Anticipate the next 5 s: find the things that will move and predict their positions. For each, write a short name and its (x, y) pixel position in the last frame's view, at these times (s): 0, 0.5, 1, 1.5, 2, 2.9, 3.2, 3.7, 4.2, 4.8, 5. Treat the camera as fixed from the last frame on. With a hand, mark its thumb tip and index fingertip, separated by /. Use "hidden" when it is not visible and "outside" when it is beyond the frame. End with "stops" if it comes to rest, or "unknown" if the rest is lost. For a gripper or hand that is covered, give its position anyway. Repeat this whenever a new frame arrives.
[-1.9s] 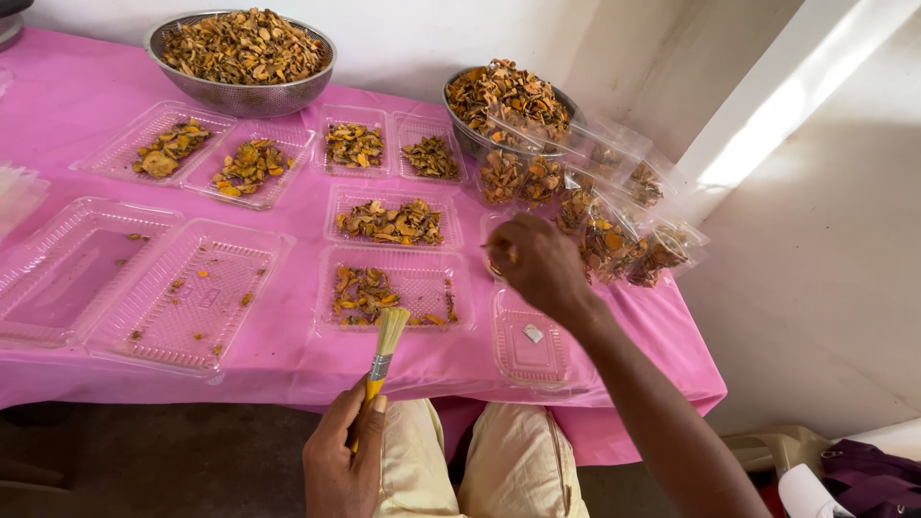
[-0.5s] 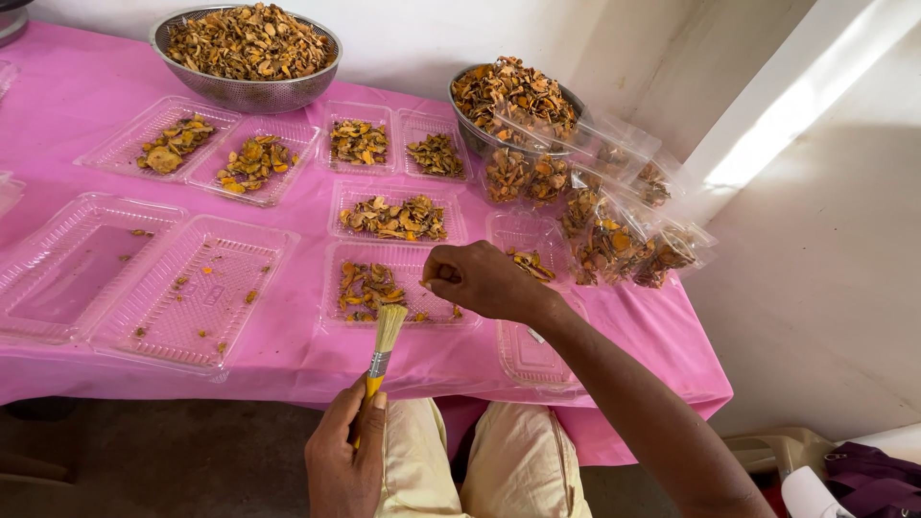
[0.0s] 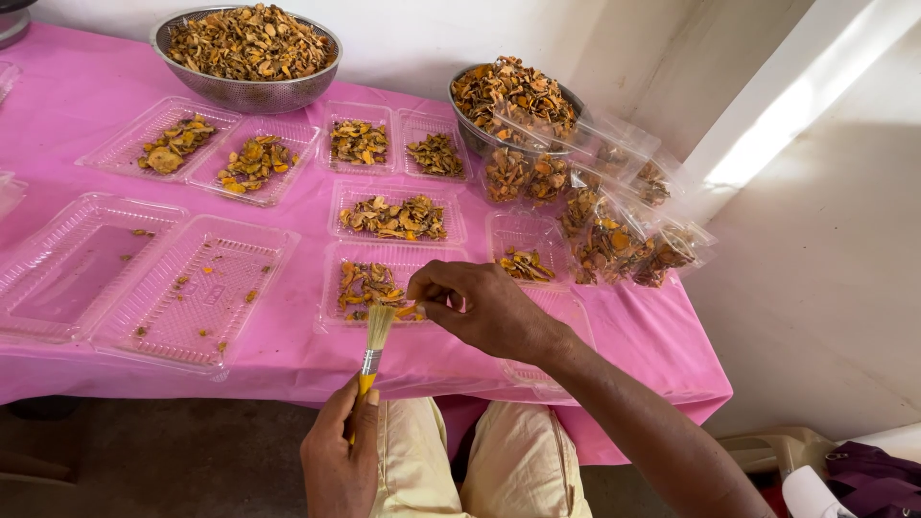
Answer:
yellow-handled paintbrush: (370, 363) (389, 366) (388, 373) (339, 364) (349, 364) (383, 362) (386, 362) (385, 365) (396, 368) (353, 366) (358, 366)
dried turmeric slice: (406, 309) (411, 313) (466, 263) hidden hidden hidden hidden hidden hidden hidden hidden
dried turmeric slice: hidden hidden hidden hidden hidden (406, 296) (414, 310) (435, 319) (435, 311) hidden hidden
left hand: (376, 399)/(369, 371) (386, 400)/(395, 384) (383, 409)/(400, 385) (342, 400)/(343, 377) (352, 401)/(345, 374) (385, 398)/(382, 371) (390, 398)/(387, 371) (387, 404)/(385, 374) (394, 404)/(394, 381) (354, 403)/(354, 379) (359, 403)/(355, 379)
right hand: (419, 305)/(412, 299) (428, 307)/(414, 301) (482, 258)/(472, 260) (466, 257)/(461, 259) (398, 287)/(405, 292) (418, 291)/(412, 286) (426, 306)/(417, 300) (449, 315)/(442, 312) (462, 321)/(453, 318) (459, 251)/(454, 261) (408, 294)/(406, 281)

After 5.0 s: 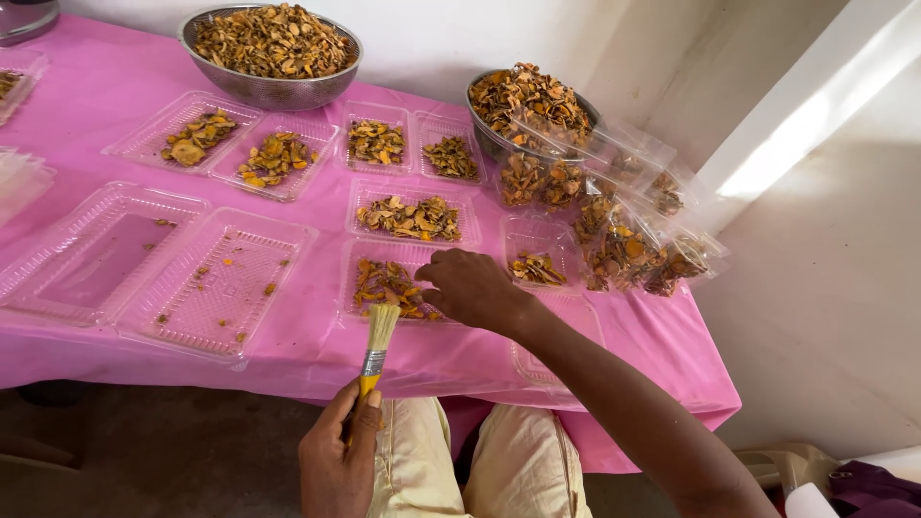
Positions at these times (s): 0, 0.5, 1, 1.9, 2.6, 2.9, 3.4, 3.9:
yellow-handled paintbrush: (373, 363) (399, 363) (389, 360) (356, 364) (354, 364) (355, 364) (372, 363) (370, 366)
dried turmeric slice: hidden hidden hidden hidden hidden (391, 269) (404, 296) (407, 314)
left hand: (373, 399)/(369, 375) (396, 397)/(398, 374) (391, 393)/(401, 382) (356, 399)/(367, 377) (355, 399)/(365, 379) (356, 399)/(365, 378) (375, 399)/(379, 377) (372, 403)/(372, 378)
right hand: (423, 293)/(421, 281) (422, 302)/(422, 306) (435, 318)/(435, 318) (446, 279)/(436, 274) (398, 304)/(381, 286) (397, 270)/(398, 275) (412, 289)/(408, 288) (421, 310)/(411, 305)

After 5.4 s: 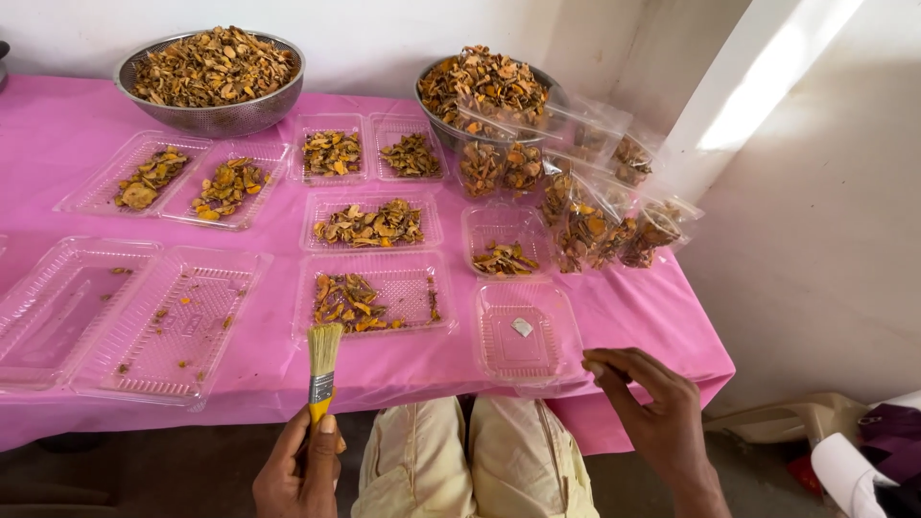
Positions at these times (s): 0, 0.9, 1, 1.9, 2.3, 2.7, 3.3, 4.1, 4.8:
yellow-handled paintbrush: (321, 387) (300, 398) (298, 397) (308, 399) (315, 395) (372, 380) (356, 335) (383, 351) (354, 355)
empty clear plastic bag: (554, 380) (529, 423) (521, 424) hidden hidden hidden hidden hidden hidden
dried turmeric slice: hidden hidden hidden hidden hidden (387, 289) (398, 289) (411, 297) hidden
left hand: (327, 421)/(330, 403) (311, 429)/(311, 399) (306, 429)/(307, 402) (315, 438)/(307, 412) (322, 434)/(318, 407) (372, 416)/(369, 389) (362, 370)/(369, 358) (387, 389)/(382, 360) (359, 392)/(354, 366)
right hand: (591, 373)/(585, 359) (561, 417)/(553, 404) (548, 412)/(537, 402) (379, 299)/(369, 284) (374, 284)/(375, 286) (401, 281)/(388, 286) (410, 275)/(402, 278) (420, 291)/(414, 290) (463, 244)/(463, 258)

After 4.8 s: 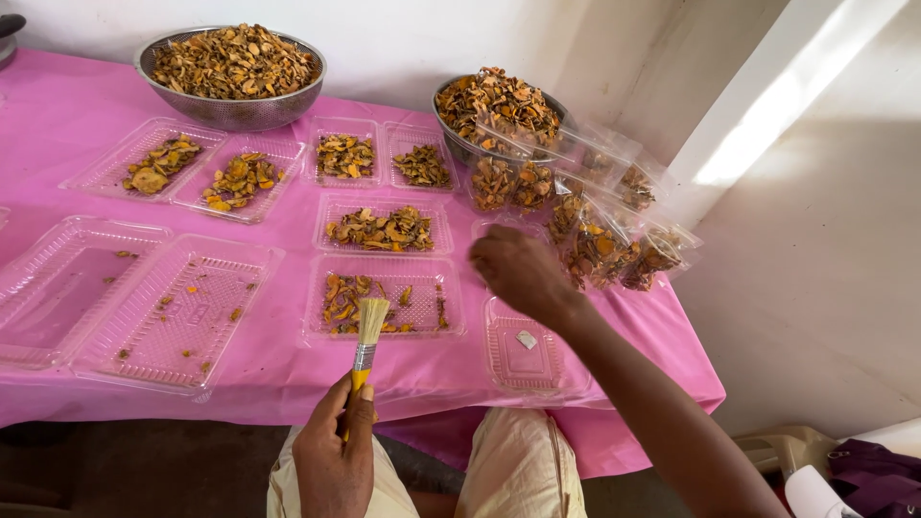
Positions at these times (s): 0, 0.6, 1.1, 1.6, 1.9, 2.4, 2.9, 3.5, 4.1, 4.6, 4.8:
yellow-handled paintbrush: (364, 357) (369, 359) (368, 358) (384, 359) (373, 357) (330, 363) (337, 364) (344, 363) (351, 360) (374, 363) (334, 361)
dried turmeric slice: hidden hidden hidden hidden hidden hidden hidden hidden (370, 298) (396, 312) hidden
left hand: (367, 393)/(361, 368) (370, 394)/(368, 370) (371, 395)/(366, 368) (387, 395)/(383, 368) (379, 397)/(374, 369) (336, 397)/(331, 373) (340, 398)/(336, 375) (347, 398)/(343, 373) (354, 395)/(351, 371) (372, 397)/(368, 369) (341, 398)/(337, 372)
right hand: (476, 256)/(474, 270) (417, 286)/(417, 286) (420, 296)/(427, 304) (427, 303)/(429, 309) (436, 302)/(442, 311) (519, 255)/(528, 278) (390, 290)/(408, 294) (386, 285)/(400, 287) (383, 292)/(381, 298) (404, 308)/(401, 309) (482, 268)/(478, 279)

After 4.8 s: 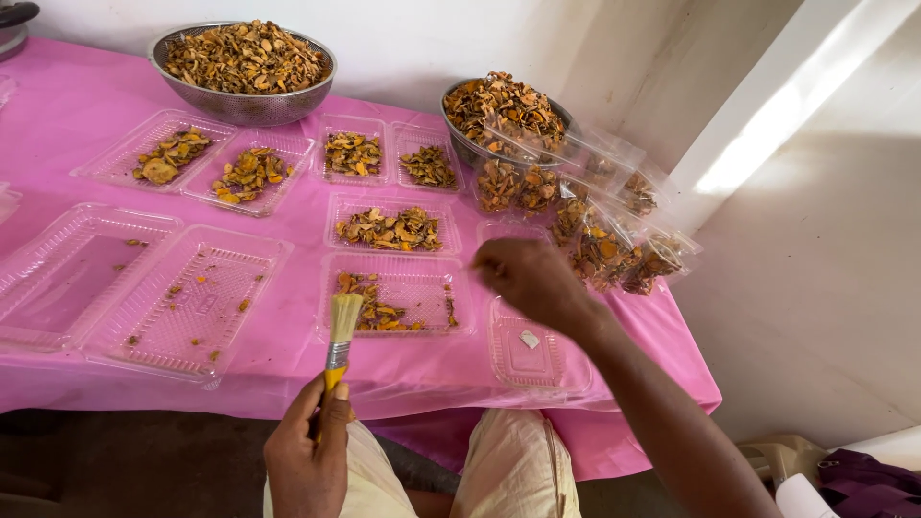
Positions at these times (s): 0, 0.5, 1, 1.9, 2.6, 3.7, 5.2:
yellow-handled paintbrush: (337, 355) (323, 360) (309, 363) (365, 353) (364, 355) (314, 363) (379, 356)
left hand: (343, 392)/(339, 366) (327, 395)/(320, 371) (314, 399)/(310, 374) (370, 390)/(365, 362) (371, 390)/(366, 365) (317, 398)/(311, 374) (377, 391)/(379, 370)
right hand: (484, 266)/(480, 277) (422, 276)/(422, 276) (336, 296)/(351, 282) (407, 273)/(396, 278) (425, 281)/(415, 280) (398, 291)/(388, 282) (421, 302)/(416, 305)

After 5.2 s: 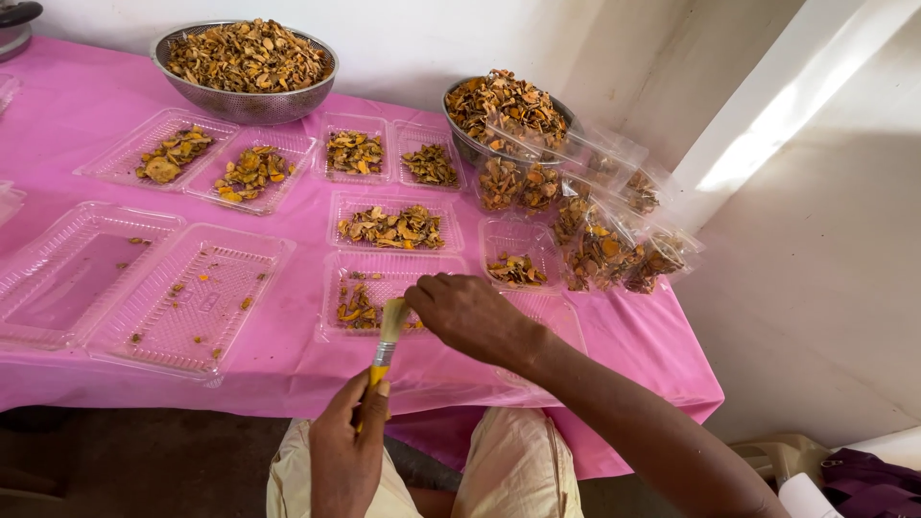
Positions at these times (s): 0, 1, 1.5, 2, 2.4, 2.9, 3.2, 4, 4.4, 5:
yellow-handled paintbrush: (383, 354) (331, 357) (342, 356) (367, 353) (368, 352) (374, 355) (383, 354) (392, 357) (385, 355) (367, 352)
dried turmeric slice: hidden hidden (391, 300) (397, 302) (394, 299) (395, 305) (404, 291) (408, 295) (431, 287) hidden
left hand: (381, 388)/(383, 367) (333, 392)/(330, 370) (346, 390)/(344, 368) (373, 386)/(371, 367) (373, 388)/(369, 365) (374, 387)/(378, 369) (384, 389)/(382, 364) (390, 390)/(388, 370) (384, 390)/(383, 365) (368, 389)/(364, 364)
right hand: (425, 300)/(420, 303) (414, 309)/(412, 300) (403, 294)/(411, 300) (409, 298)/(410, 299) (407, 294)/(404, 296) (407, 306)/(408, 309) (413, 292)/(414, 296) (412, 278)/(418, 286) (441, 266)/(438, 269) (521, 254)/(522, 271)

